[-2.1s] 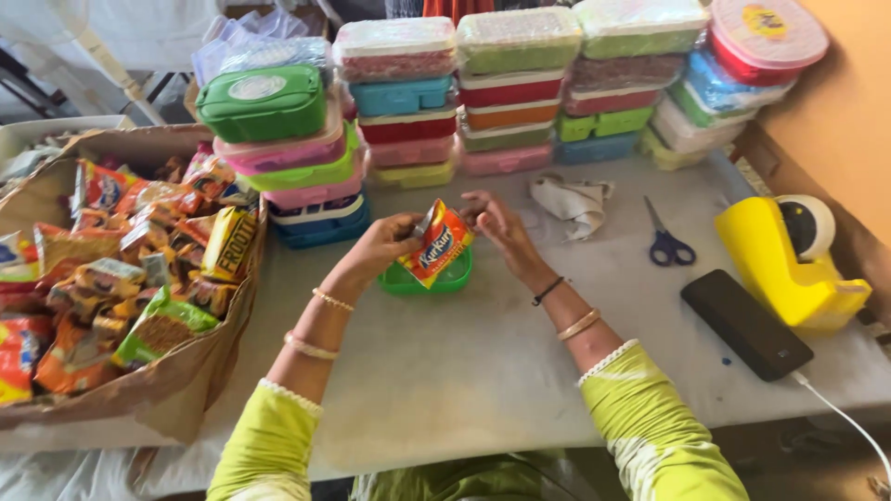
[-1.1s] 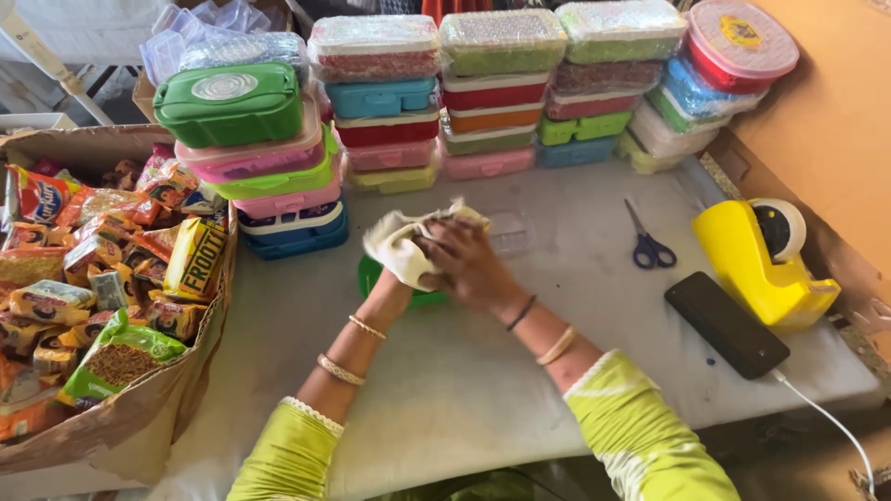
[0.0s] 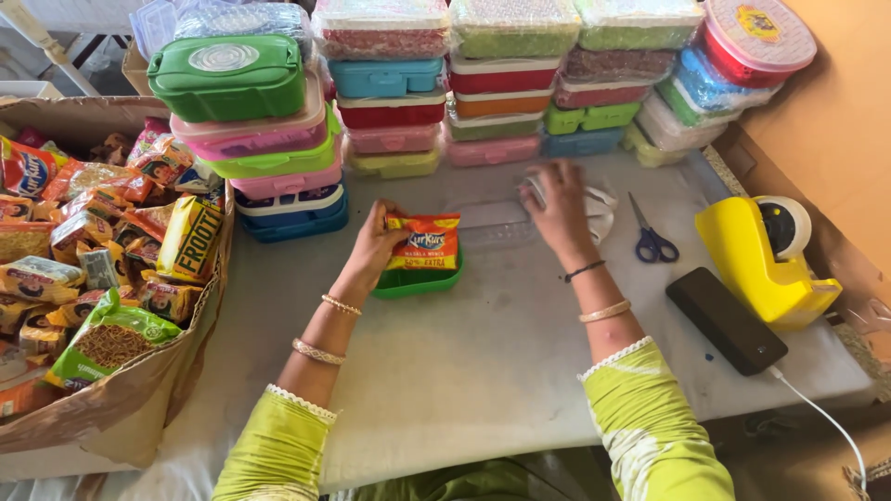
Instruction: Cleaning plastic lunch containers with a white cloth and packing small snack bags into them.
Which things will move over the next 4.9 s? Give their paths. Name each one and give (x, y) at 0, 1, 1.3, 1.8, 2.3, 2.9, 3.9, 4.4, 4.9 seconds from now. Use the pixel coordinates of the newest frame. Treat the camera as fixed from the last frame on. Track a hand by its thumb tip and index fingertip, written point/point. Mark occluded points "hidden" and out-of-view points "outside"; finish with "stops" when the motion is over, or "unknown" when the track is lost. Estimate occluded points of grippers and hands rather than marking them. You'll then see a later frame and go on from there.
orange Kurkure snack bag: (425, 242) (426, 255) stops
small orange biscuit pack: hidden hidden hidden hidden hidden hidden hidden (157, 222) (370, 253)
left hand: (409, 229)/(404, 213) (408, 267)/(409, 231) (404, 267)/(408, 234) (412, 266)/(413, 236) (417, 269)/(419, 238) (402, 246)/(392, 226) (148, 225)/(76, 187) (182, 230)/(168, 200) (349, 234)/(373, 228)
right hand: (525, 190)/(533, 169) (454, 248)/(445, 236) (450, 248)/(448, 235) (452, 251)/(441, 235) (451, 259)/(437, 237) (456, 242)/(452, 230) stops

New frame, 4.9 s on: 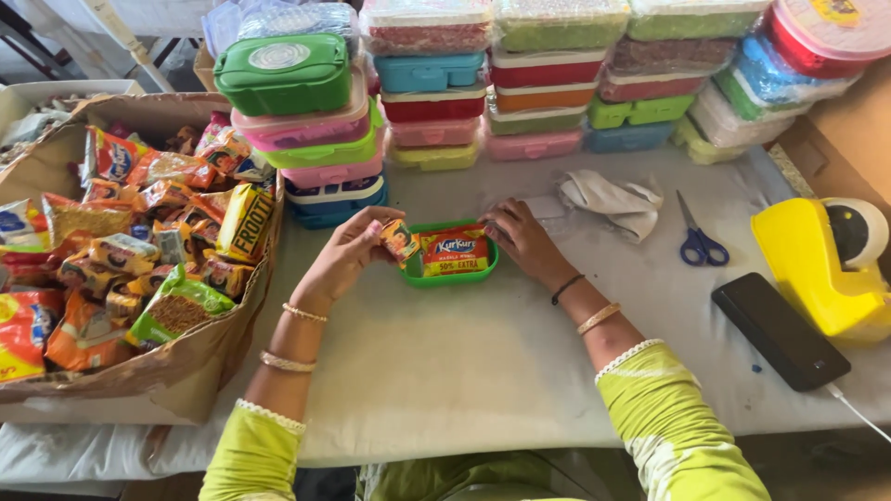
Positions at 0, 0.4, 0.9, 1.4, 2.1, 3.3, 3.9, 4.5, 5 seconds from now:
green lunch box base: (448, 260) (448, 260) (448, 260) (448, 260) (448, 260) (448, 260) (448, 260) (448, 260) (473, 281)
clear cartoon-printed lid: (539, 213) (539, 213) (539, 213) (539, 213) (539, 213) (539, 213) (528, 219) (491, 240) (476, 260)
small orange biscuit pack: (398, 241) (401, 246) (414, 254) (416, 255) (417, 254) (410, 256) (419, 256) (419, 256) hidden
left hand: (379, 222)/(402, 217) (405, 239)/(408, 229) (420, 242)/(410, 238) (411, 263)/(410, 246) (422, 266)/(422, 257) (413, 260)/(414, 258) (388, 237)/(401, 234) (404, 244)/(420, 235) (433, 263)/(433, 237)
right hand: (485, 232)/(482, 221) (484, 233)/(481, 220) (481, 233)/(480, 222) (479, 237)/(476, 225) (449, 282)/(447, 271) (449, 277)/(447, 267) (543, 250)/(537, 229) (511, 206)/(508, 205) (478, 234)/(474, 226)

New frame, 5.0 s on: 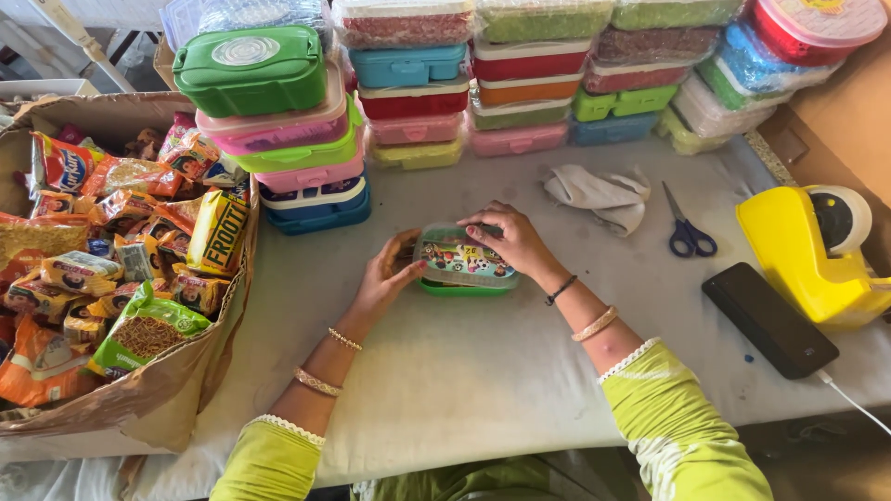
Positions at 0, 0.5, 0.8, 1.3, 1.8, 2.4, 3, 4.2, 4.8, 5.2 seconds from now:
green lunch box base: (465, 280) (466, 283) (466, 283) (461, 269) (456, 252) (431, 239) (427, 224) (767, 3) outside outside
clear cartoon-printed lid: (466, 257) (467, 262) (467, 262) (462, 268) (454, 279) (436, 245) (441, 220) outside outside outside
left hand: (423, 262)/(422, 235) (443, 293)/(426, 237) (445, 291)/(425, 234) (439, 277)/(429, 243) (430, 263)/(431, 248) (403, 242)/(397, 225) (409, 249)/(388, 212) (421, 256)/(434, 260) (422, 260)/(435, 266) (424, 265)/(435, 267)
right hand: (468, 232)/(463, 223) (467, 236)/(463, 224) (469, 234)/(475, 236) (461, 241)/(462, 230) (449, 255)/(453, 236) (457, 240)/(460, 200) (476, 223)/(480, 177) (736, 44)/outside (782, 32)/outside (783, 26)/outside

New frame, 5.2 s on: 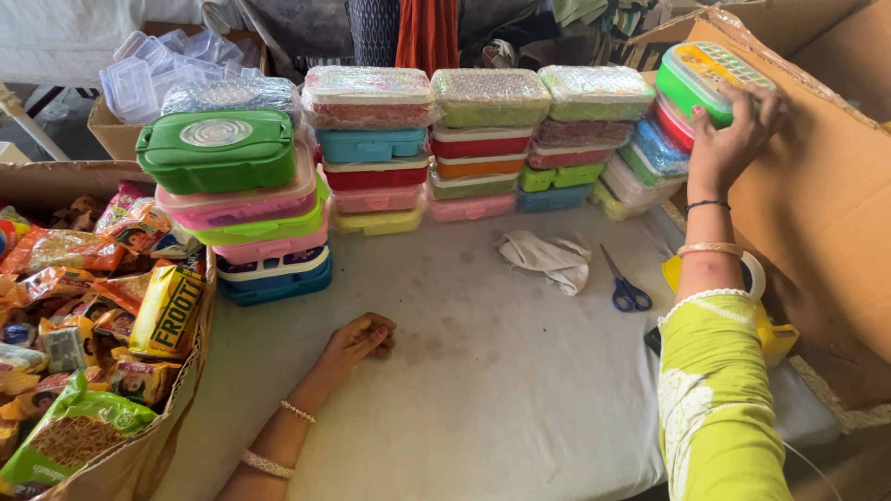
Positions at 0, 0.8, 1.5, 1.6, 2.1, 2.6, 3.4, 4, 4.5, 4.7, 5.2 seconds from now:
white cloth: (547, 259) (547, 259) (416, 314) (419, 299) (445, 302) (443, 259) (425, 267) (432, 286) (427, 263) (388, 284) (447, 337)
green lunch box base: (700, 95) (385, 335) (404, 349) (407, 350) (391, 346) (424, 325) (393, 317) (378, 317) (395, 326) (414, 340) (378, 340)
clear cartoon-printed lid: (718, 72) (378, 316) (401, 341) (404, 344) (411, 330) (420, 314) (381, 297) (368, 293) (383, 306) (393, 337) (366, 333)
left hand: (383, 331)/(393, 332) (343, 320)/(350, 304) (376, 332)/(381, 308) (382, 335)/(379, 305) (409, 357)/(392, 312) (393, 335)/(383, 305) (341, 315)/(347, 302) (321, 316)/(332, 301) (334, 323)/(346, 304) (343, 339)/(359, 316) (311, 327)/(318, 308)
right hand: (693, 120)/(722, 88) (431, 340)/(408, 306) (362, 375)/(350, 325) (375, 339)/(364, 307) (376, 338)/(383, 309) (454, 262)/(449, 252) (444, 283)/(437, 270) (436, 324)/(420, 313) (456, 267)/(425, 255) (447, 281)/(386, 293) (422, 299)/(422, 292)

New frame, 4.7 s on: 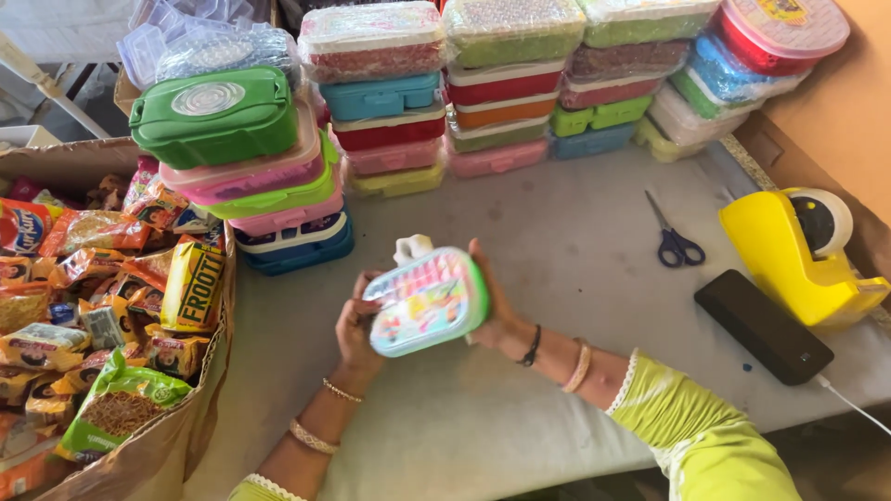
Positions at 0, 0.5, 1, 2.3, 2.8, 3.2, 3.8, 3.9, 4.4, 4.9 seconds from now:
white cloth: (414, 249) (479, 300) (505, 288) stops
green lunch box base: (445, 305) (410, 306) (410, 305) (775, 12) hidden hidden hidden hidden hidden (806, 11)
clear cartoon-printed lid: (423, 302) (397, 298) (396, 286) outside hidden hidden hidden hidden hidden hidden
left hand: (374, 306)/(389, 281) (342, 295)/(348, 275) (342, 288)/(352, 279) (406, 290)/(415, 297) (411, 284)/(419, 287) (404, 273)/(410, 271) (399, 267)/(406, 266) (399, 266)/(405, 264) (400, 267)/(407, 265) (417, 276)/(420, 272)
right hand: (477, 242)/(414, 258) (452, 262)/(452, 255) (446, 331)/(417, 283) (776, 28)/outside (716, 145)/(720, 137) (716, 361)/(709, 351) outside outside outside (780, 339)/(825, 268)

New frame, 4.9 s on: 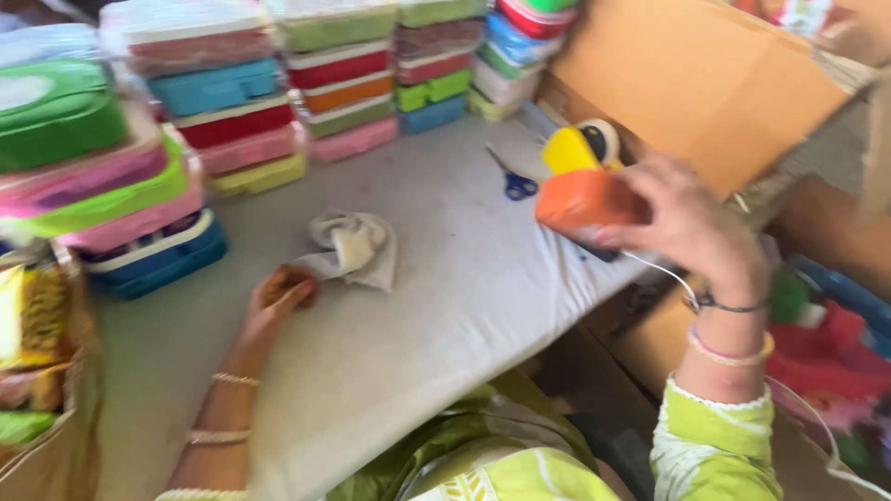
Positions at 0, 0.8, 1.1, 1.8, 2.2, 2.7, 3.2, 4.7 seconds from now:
white cloth: (354, 249) (379, 268) (334, 194) (317, 217) (312, 227) (330, 195) (310, 193) (311, 210)
orange lunch box: (590, 203) (285, 259) (304, 243) (297, 254) (302, 261) (310, 246) (320, 247) (293, 245)
left hand: (306, 285)/(309, 281) (243, 276)/(258, 245) (254, 269)/(254, 240) (291, 275)/(263, 246) (303, 278)/(268, 248) (315, 287)/(270, 246) (318, 294)/(274, 247) (296, 284)/(251, 245)
right hand: (599, 240)/(613, 179) (360, 236)/(348, 225) (349, 200)/(336, 188) (294, 269)/(267, 252) (296, 261)/(283, 244) (322, 218)/(315, 202) (328, 208)/(318, 192) (327, 230)/(325, 222)

